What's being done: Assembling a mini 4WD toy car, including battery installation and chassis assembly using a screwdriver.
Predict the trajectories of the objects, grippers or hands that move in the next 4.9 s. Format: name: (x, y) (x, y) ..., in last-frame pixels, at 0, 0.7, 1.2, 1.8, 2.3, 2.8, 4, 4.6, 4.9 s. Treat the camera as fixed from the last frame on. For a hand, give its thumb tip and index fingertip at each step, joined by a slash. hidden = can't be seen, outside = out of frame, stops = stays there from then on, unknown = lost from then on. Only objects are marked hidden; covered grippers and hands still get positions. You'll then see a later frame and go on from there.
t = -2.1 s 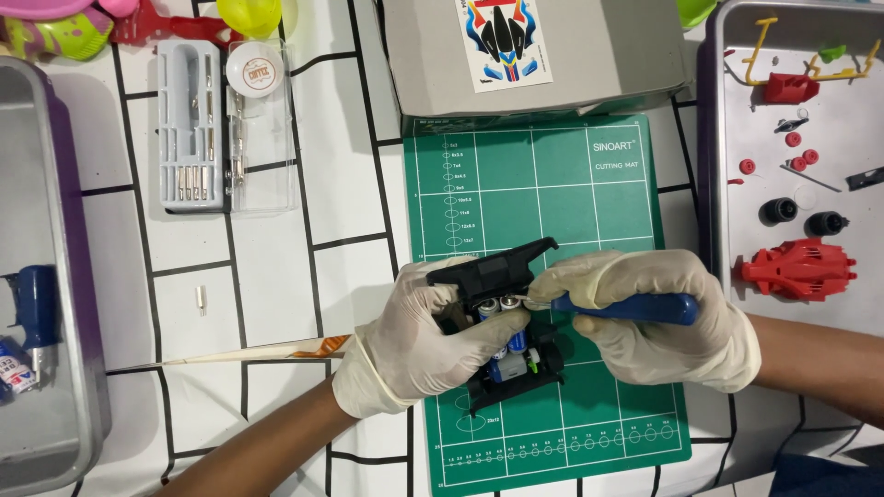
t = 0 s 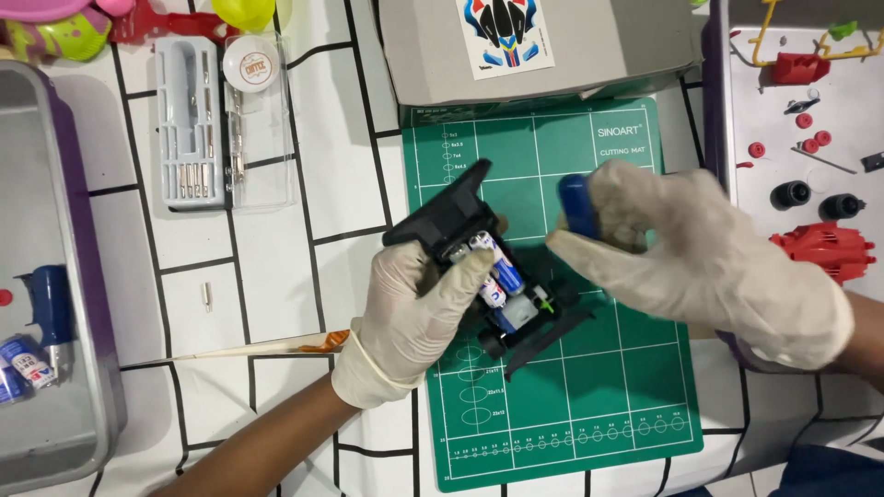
black toy car chassis: (489, 273) (484, 264) (490, 238) (494, 238) (512, 211) (517, 207) (506, 219) (488, 207) (493, 214)
blue-handled screwdriver: (579, 210) (597, 283) stops
blue and white AA battery: (489, 290) (489, 279) (488, 251) (489, 249) (503, 214) (509, 210) (494, 218) (476, 205) (481, 212)
blue and white AA battery: (500, 266) (499, 260) (504, 234) (510, 232) (528, 202) (534, 196) (519, 212) (498, 196) (505, 204)
left hand: (493, 262)/(501, 248) (488, 272)/(461, 189) (522, 296)/(512, 258) (536, 310)/(522, 272) (524, 293)/(508, 267) (521, 292)/(504, 265) (534, 291)/(525, 249) (524, 279)/(528, 281) (516, 276)/(520, 265)
right hand: (592, 194)/(597, 214) (531, 310)/(532, 293) (542, 285)/(530, 273) (543, 285)/(536, 274) (550, 266)/(528, 240) (557, 264)/(528, 238) (578, 278)/(556, 254) (595, 267)/(578, 242) (588, 262)/(562, 221)

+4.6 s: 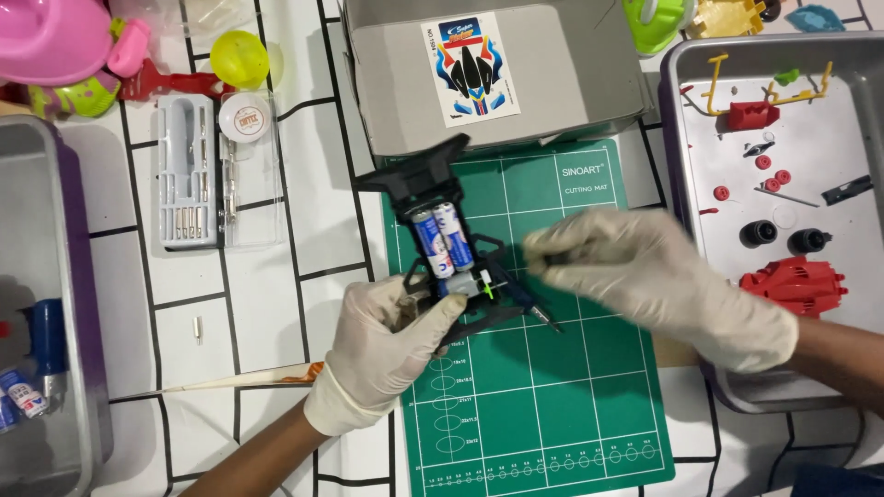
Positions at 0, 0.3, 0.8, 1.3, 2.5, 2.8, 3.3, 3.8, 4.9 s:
black toy car chassis: (443, 246) (450, 251) (450, 256) (446, 256) (449, 261) (442, 264) (438, 268) (439, 268) (472, 324)
blue-handled screwdriver: (525, 300) (525, 300) (525, 300) (525, 300) hidden hidden hidden hidden (522, 268)
blue and white AA battery: (432, 244) (439, 250) (438, 257) (435, 258) (437, 263) (432, 261) (428, 271) (429, 271) (459, 318)
blue and white AA battery: (453, 236) (461, 243) (459, 246) (456, 247) (459, 254) (450, 252) (447, 260) (448, 260) (484, 314)
small black wheel: (537, 260) (537, 273) (527, 279) (523, 281) (522, 287) (518, 287) (517, 290) (519, 292) (533, 376)
left hand: (476, 313)/(481, 314) (470, 310)/(476, 298) (473, 312)/(474, 306) (471, 312)/(471, 309) (474, 319)/(443, 348) (462, 316)/(431, 350) (458, 311)/(426, 350) (458, 310)/(416, 352) (470, 356)/(428, 395)
right hand: (544, 301)/(528, 278) (539, 296)/(517, 257) (536, 304)/(506, 265) (528, 300)/(512, 268) (526, 312)/(515, 271) (526, 309)/(515, 272) (526, 315)/(516, 276) (527, 314)/(516, 274) (528, 288)/(523, 280)

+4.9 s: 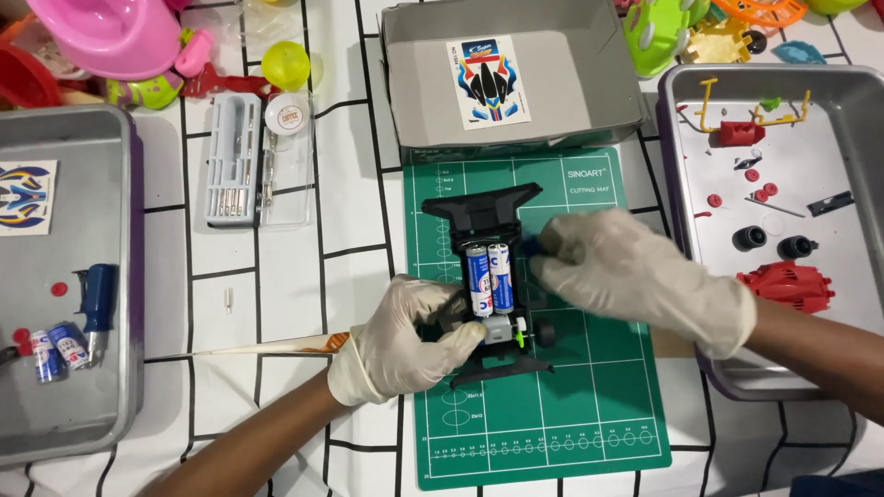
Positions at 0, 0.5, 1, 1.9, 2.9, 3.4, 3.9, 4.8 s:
black toy car chassis: (490, 286) (501, 283) (492, 291) (484, 301) stops
blue-handled screwdriver: (536, 248) (542, 258) (524, 265) (562, 214) (561, 245) (557, 254) stops
blue and white AA battery: (479, 280) (489, 277) (481, 286) (476, 299) (472, 286) stops
blue and white AA battery: (501, 277) (509, 275) (500, 283) (493, 297) (492, 287) (491, 292) stops
small black wheel: (544, 333) (540, 325) (543, 333) (526, 339) stops
left hand: (488, 315)/(449, 347) (493, 307)/(492, 314) (463, 262)/(438, 304) (465, 269)/(439, 298) (491, 296)/(473, 284) (494, 293)/(487, 280) stops
right hand: (541, 266)/(536, 264) (545, 262)/(543, 288) (529, 269)/(542, 294) (547, 241)/(537, 202) (541, 258)/(545, 233) (532, 266)/(532, 249) (539, 266)/(554, 242) (537, 268)/(537, 256)

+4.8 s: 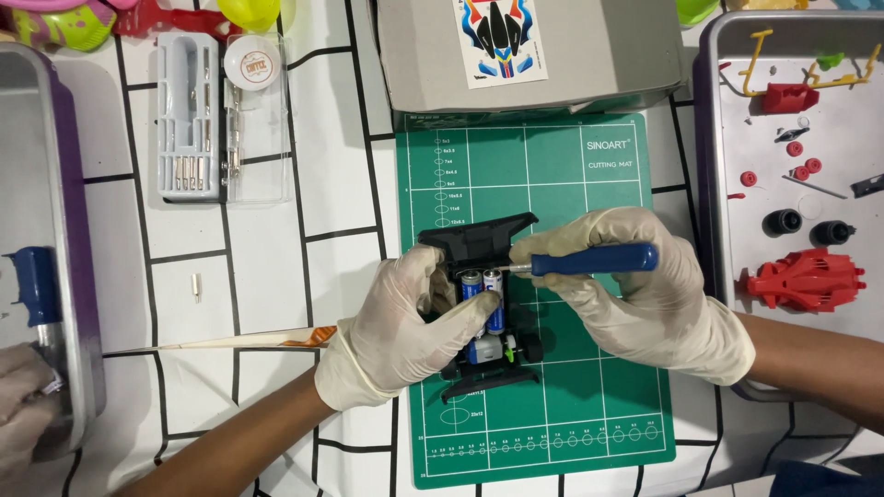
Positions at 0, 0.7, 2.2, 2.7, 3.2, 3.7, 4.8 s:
right hand: (555, 277)/(555, 260) (556, 278)/(570, 241) (567, 284)/(575, 242) (565, 280)/(572, 237) (564, 279)/(572, 237) (564, 284)/(574, 238) (571, 277)/(578, 232)

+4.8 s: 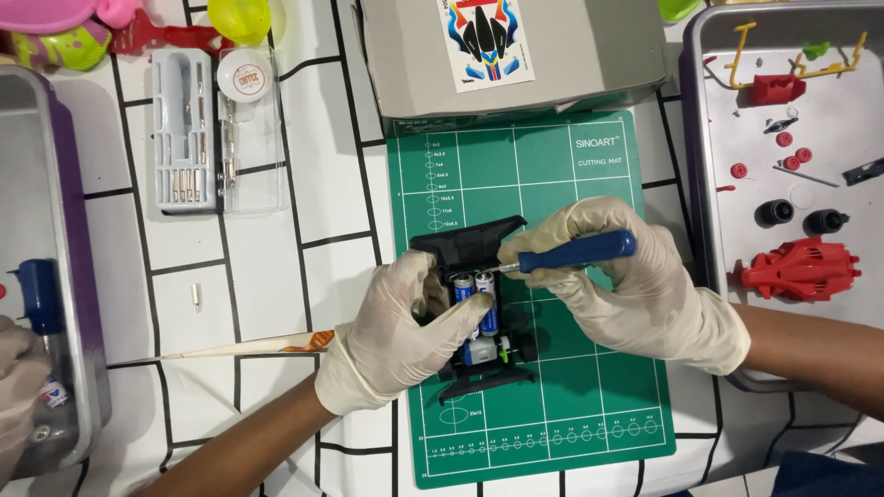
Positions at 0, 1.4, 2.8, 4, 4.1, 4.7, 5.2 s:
blue-handled screwdriver: (562, 254) (564, 253) (752, 220) (731, 295) stops
blue and white AA battery: (464, 294) (464, 294) (480, 315) (475, 312) (475, 316) (472, 329) (474, 345)
blue and white AA battery: (486, 301) (486, 302) (502, 314) (498, 310) (497, 317) (495, 325) (492, 333)
small black wheel: (525, 347) (524, 349) (543, 360) (540, 357) hidden hidden hidden
left hand: (489, 296)/(477, 286) (489, 296)/(483, 278) (460, 284)/(438, 313) (456, 282)/(430, 315) stops
right hand: (557, 275)/(561, 230) (547, 275)/(552, 236) (765, 279)/(779, 181) (580, 319)/(538, 265) (532, 326)/(491, 269) (478, 336)/(472, 306) (478, 336)/(472, 317)

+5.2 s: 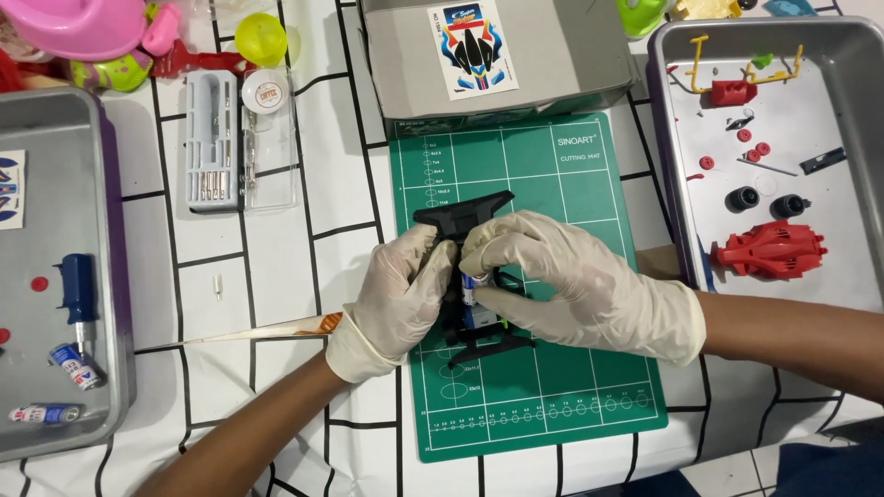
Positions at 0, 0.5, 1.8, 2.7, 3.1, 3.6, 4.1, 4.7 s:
black toy car chassis: (475, 282) (477, 283) (512, 252) (513, 260) (513, 261) (499, 243) (490, 255) (504, 267)
blue and white AA battery: (470, 293) (486, 290) (767, 289) stops
blue and white AA battery: (485, 282) (517, 287) (809, 294) stops
red toy car body shell: (771, 250) (771, 250) (771, 250) (771, 250) (771, 250) (779, 241) (806, 256) (806, 256)
small black wheel: hidden hidden (586, 244) (587, 256) (585, 269) (555, 263) (543, 283) (556, 298)
left hand: (452, 246)/(431, 276) (456, 248)/(431, 279) (465, 261)/(473, 256) (467, 269)/(474, 268) (468, 256)/(476, 270) (466, 220)/(453, 246) (462, 230)/(447, 253) (481, 238)/(455, 268)
right hand: (474, 292)/(466, 267) (502, 313)/(503, 268) (532, 317)/(610, 220) (534, 313)/(594, 234) (533, 366)/(638, 242) (804, 269)/(820, 196) outside/(865, 170) (829, 183)/(818, 162)

